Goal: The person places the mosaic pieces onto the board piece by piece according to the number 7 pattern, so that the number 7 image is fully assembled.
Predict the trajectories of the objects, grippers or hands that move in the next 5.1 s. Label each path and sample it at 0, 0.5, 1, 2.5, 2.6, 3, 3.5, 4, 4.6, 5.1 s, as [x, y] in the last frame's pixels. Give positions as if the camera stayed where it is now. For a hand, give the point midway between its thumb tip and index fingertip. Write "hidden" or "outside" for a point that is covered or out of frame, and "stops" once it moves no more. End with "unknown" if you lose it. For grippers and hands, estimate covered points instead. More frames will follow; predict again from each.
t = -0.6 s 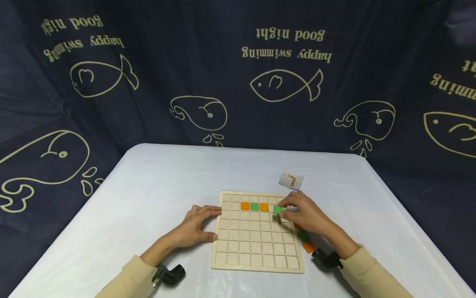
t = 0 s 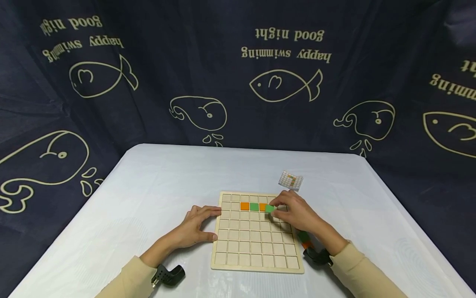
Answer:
green square mosaic tile: [270, 209] [266, 209] [265, 211] [265, 216] stops
right hand: [271, 212] [269, 212] [267, 214] [265, 219] [265, 219] [267, 216] [271, 213] [279, 212] [292, 214] [299, 219]

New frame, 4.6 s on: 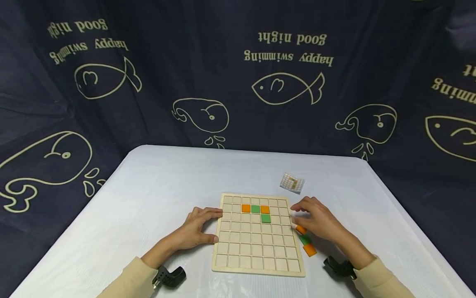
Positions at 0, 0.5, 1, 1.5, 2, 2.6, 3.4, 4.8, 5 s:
orange square mosaic tile: [301, 229] [301, 229] [301, 229] [301, 229] [301, 229] [302, 229] [301, 224] [280, 221] [277, 221]
right hand: [294, 217] [300, 221] [303, 226] [304, 228] [303, 230] [304, 230] [303, 226] [283, 224] [280, 224]

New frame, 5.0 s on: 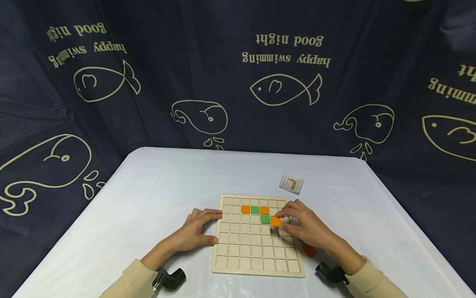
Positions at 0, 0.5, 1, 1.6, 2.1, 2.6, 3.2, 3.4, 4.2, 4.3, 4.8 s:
orange square mosaic tile: [276, 221] [270, 222] [267, 224] [267, 227] stops
right hand: [279, 224] [273, 225] [269, 226] [269, 229] [268, 231] [268, 231] [269, 230] [270, 228] [284, 222] [287, 223] [294, 228]

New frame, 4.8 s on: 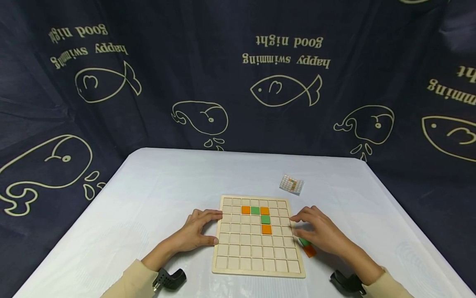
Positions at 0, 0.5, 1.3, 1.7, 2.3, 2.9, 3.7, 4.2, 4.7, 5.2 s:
green square mosaic tile: [304, 242] [304, 242] [304, 242] [304, 242] [304, 240] [304, 240] [304, 238] [299, 235] [292, 232] [284, 233]
right hand: [294, 228] [301, 234] [310, 240] [310, 242] [308, 242] [308, 242] [307, 242] [302, 238] [295, 235] [286, 236]

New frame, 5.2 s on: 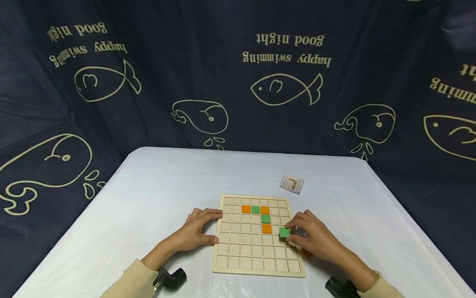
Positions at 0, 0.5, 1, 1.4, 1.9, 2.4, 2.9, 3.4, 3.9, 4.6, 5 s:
green square mosaic tile: [284, 233] [278, 234] [272, 236] [269, 237] stops
right hand: [286, 236] [281, 236] [275, 238] [272, 240] [271, 242] [270, 242] [270, 242] [272, 239] [281, 236] [275, 247] [276, 246]

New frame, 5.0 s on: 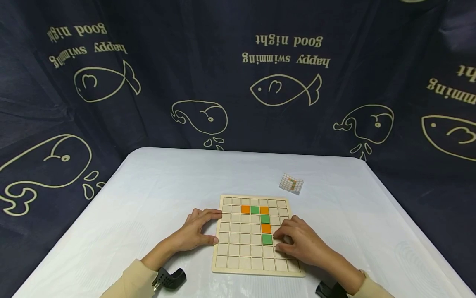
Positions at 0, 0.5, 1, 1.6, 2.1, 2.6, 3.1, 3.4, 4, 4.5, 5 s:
orange square mosaic tile: hidden hidden [307, 252] [307, 252] [307, 252] [307, 251] [306, 250] [303, 249] [291, 246] [281, 246] [273, 247]
right hand: [276, 246] [289, 240] [299, 245] [305, 252] [308, 253] [308, 253] [308, 252] [305, 252] [292, 249] [284, 249] [276, 251]

